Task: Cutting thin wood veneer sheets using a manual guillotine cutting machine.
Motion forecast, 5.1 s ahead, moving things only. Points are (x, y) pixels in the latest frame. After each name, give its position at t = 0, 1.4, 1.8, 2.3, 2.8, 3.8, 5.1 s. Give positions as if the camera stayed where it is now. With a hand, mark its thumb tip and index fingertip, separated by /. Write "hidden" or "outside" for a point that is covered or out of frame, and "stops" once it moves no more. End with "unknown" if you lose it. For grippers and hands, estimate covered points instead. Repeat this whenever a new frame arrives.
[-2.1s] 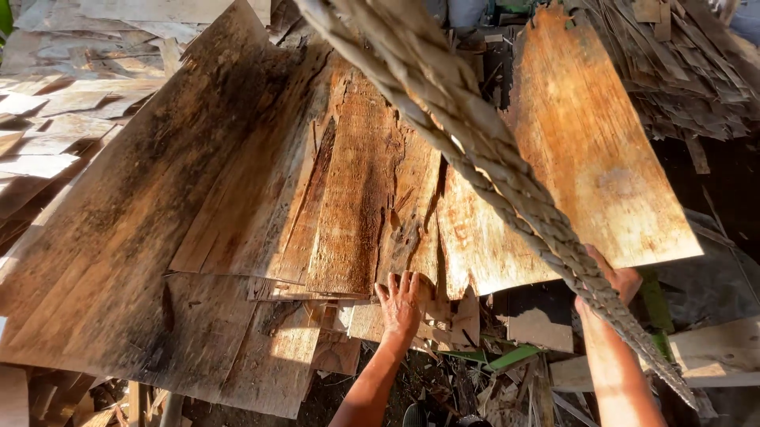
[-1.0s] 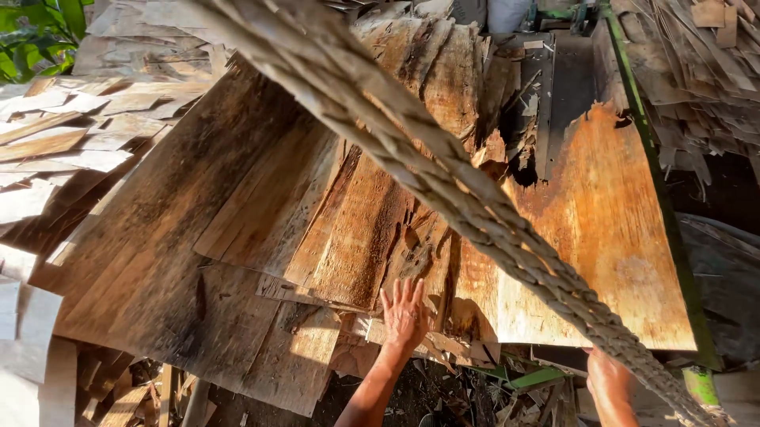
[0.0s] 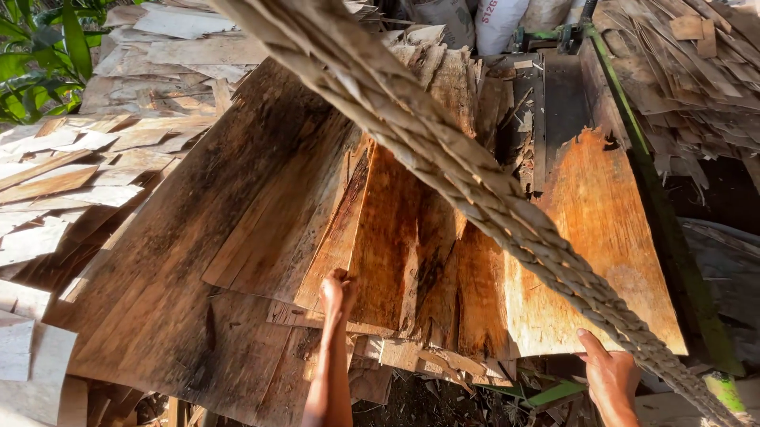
wide orange veneer sheet: (564, 255) (394, 233) stops
narrow brown veneer strip: hidden (552, 277) (537, 275) (497, 292) (571, 312) (579, 241) (565, 240)
green guillotine blade arm with handle: (655, 213) (655, 213) (655, 213) (655, 213) (655, 213) (656, 223) (680, 228)
left hand: (343, 277)/(347, 276) (485, 370)/(505, 372) outside/(532, 393) (462, 393)/(473, 399) (509, 417)/(531, 417) (570, 331)/(561, 339) (549, 336)/(527, 315)
right hand: (582, 331)/(587, 354) (570, 401)/(574, 385) (546, 400)/(541, 386) (517, 390)/(539, 359) (628, 417)/(621, 400) outside/(706, 418) outside

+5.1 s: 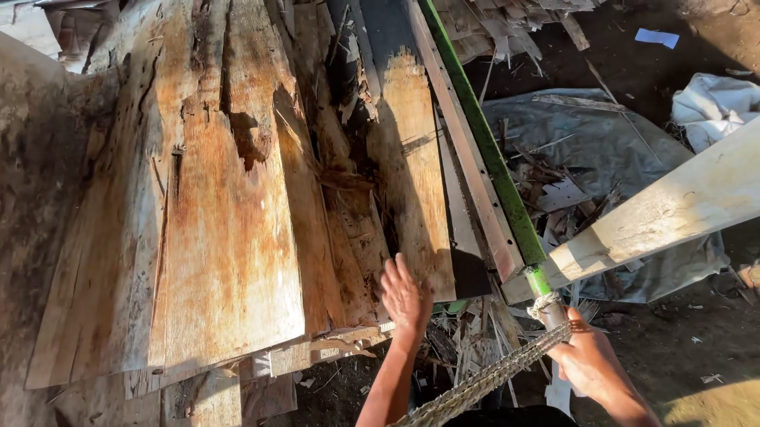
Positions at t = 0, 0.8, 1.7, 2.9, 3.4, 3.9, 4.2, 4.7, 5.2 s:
narrow brown veneer strip: (412, 178) (393, 146) (426, 178) (425, 160) (423, 165) (399, 222) (319, 290) (329, 229) (323, 226)
green guillotine blade arm with handle: (475, 148) (474, 141) (468, 160) (473, 156) (462, 169) (476, 150) (475, 156) (469, 150) (457, 167)
left hand: (425, 273)/(403, 262) (386, 250)/(388, 246) (435, 258)/(411, 229) (437, 246)/(415, 220) (434, 249)/(414, 224) (359, 298)/(362, 281) (204, 327)/(225, 311) (231, 235)/(244, 216) (232, 224)/(243, 209)
right hand: (543, 340)/(544, 316) (536, 338)/(548, 324) (542, 339)/(549, 308) (550, 339)/(559, 305) (532, 351)/(543, 335) (539, 343)/(549, 321) (541, 336)/(552, 321) (573, 339)/(584, 301) (525, 351)/(535, 324)

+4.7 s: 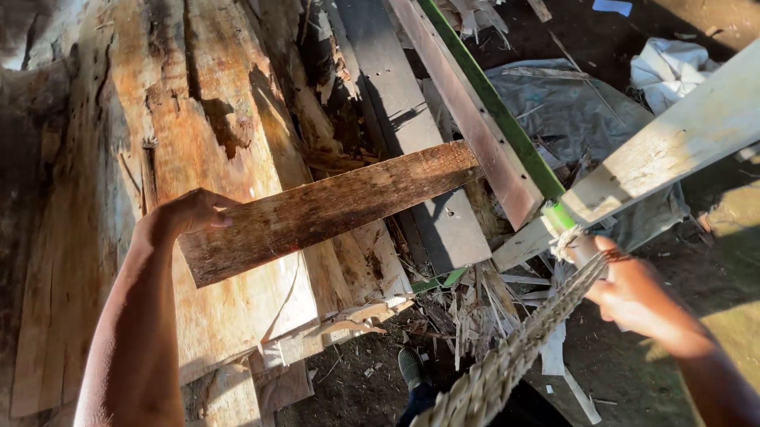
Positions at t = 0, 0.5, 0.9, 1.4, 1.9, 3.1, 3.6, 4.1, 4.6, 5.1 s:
narrow brown veneer strip: (332, 211) (325, 210) (315, 185) (410, 206) (399, 162) (457, 266) (457, 267) (439, 235) (402, 197) outside
green guillotine blade arm with handle: (481, 113) (457, 135) (475, 110) (502, 116) (493, 127) (468, 129) stops
left hand: (232, 227)/(242, 206) (231, 216)/(240, 199) (254, 238)/(258, 223) (402, 283)/(400, 277) (426, 301)/(416, 278) (391, 205)/(381, 198) (391, 203)/(375, 184) (413, 233)/(412, 227) (434, 312)/(423, 291) outside
right hand: (587, 287)/(593, 251) (534, 307)/(540, 282) (558, 291)/(566, 282) (550, 285)/(560, 272) (548, 281)/(561, 272) (525, 326)/(515, 307) (525, 332)/(512, 311) (507, 323)/(493, 297) (481, 289)/(460, 278) (469, 267)/(459, 264)

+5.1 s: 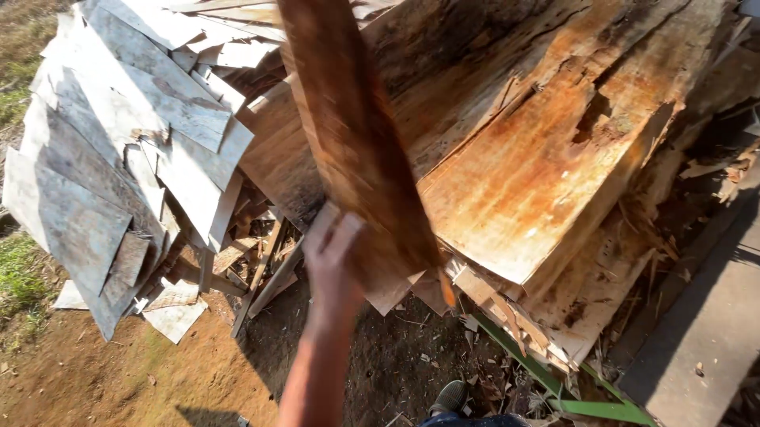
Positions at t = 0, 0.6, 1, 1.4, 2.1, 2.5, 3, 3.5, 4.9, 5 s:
wide orange veneer sheet: (534, 178) (534, 178) (505, 179) (523, 175) (532, 197) (567, 212) (739, 296) (688, 292) (758, 322) outside
left hand: (335, 216)/(346, 208) (504, 291)/(495, 244) (476, 270)/(495, 247) (504, 279)/(516, 258) (458, 272)/(433, 252) (479, 259)/(474, 260) (616, 344)/(617, 309) (571, 331)/(577, 299) (572, 344)/(587, 335) (607, 356)/(618, 347)
right hand: (588, 402)/(578, 389) (564, 424)/(561, 410) (546, 413)/(547, 404) (527, 334)/(558, 305) (532, 323)/(544, 299) (538, 339)/(576, 309) (645, 359)/(658, 356) (681, 365)/(716, 367) (678, 394)/(666, 410) (676, 398)/(681, 396)

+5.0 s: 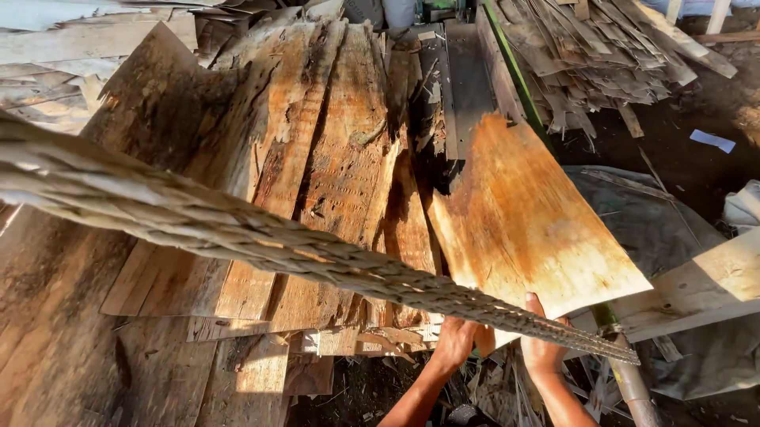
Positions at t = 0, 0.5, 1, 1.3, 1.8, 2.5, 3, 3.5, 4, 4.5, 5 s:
wide orange veneer sheet: (528, 231) (471, 251) (472, 251) (475, 239) (475, 233) (475, 234) (418, 268) (381, 285) (414, 289) (404, 285) (411, 288)
green guillotine blade arm with handle: (522, 101) (522, 101) (522, 101) (552, 180) (559, 171) (547, 177) (558, 175) (555, 187) (550, 196) (539, 205) (562, 185)
left hand: (475, 313)/(479, 298) (398, 312)/(416, 329) (416, 318)/(417, 304) (432, 292)/(435, 282) (437, 284)/(436, 276) (442, 288)/(432, 286) (328, 289)/(336, 280) (289, 292)/(288, 295) (331, 251)/(327, 257) stops
right hand: (527, 309)/(528, 304) (464, 330)/(460, 315) (648, 390)/(615, 369) (604, 396)/(611, 383) (623, 392)/(634, 375) (584, 401)/(596, 389) (597, 394)/(610, 391) (600, 393)/(609, 362) (593, 403)/(606, 372) (583, 400)/(604, 373) (634, 378)/(648, 356)

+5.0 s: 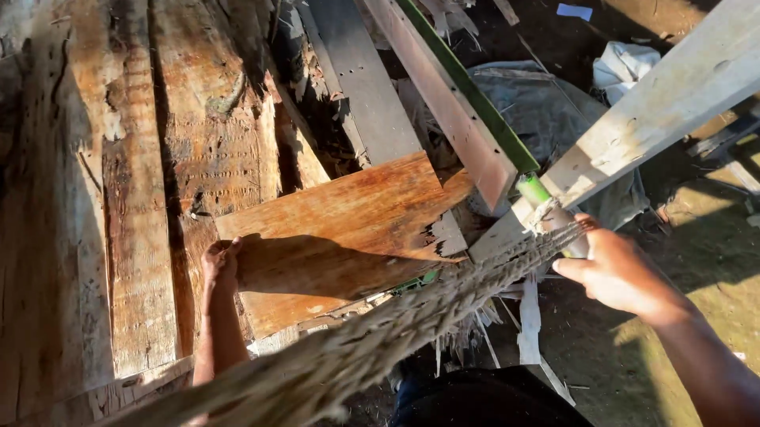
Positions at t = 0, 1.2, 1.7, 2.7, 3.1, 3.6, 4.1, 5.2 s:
wide orange veneer sheet: (338, 243) (324, 275) (290, 296) (364, 311) (384, 291) (416, 278) (424, 272) (408, 279)
green guillotine blade arm with handle: (451, 101) (463, 142) (463, 142) (463, 142) (463, 142) (450, 140) (461, 133) (464, 124)
left hand: (241, 237)/(239, 244) (204, 294)/(185, 279) (166, 353)/(112, 336) (223, 363)/(225, 369) (282, 335)/(273, 332) (334, 309)/(327, 306) (316, 309)/(325, 301) (313, 332)/(314, 315)
right hand: (552, 266)/(559, 241) (506, 309)/(529, 281) (386, 315)/(384, 280) (366, 253)/(362, 224) (550, 321)/(539, 310) (532, 287)/(542, 272) (538, 281)/(553, 276) (561, 259)/(556, 244)

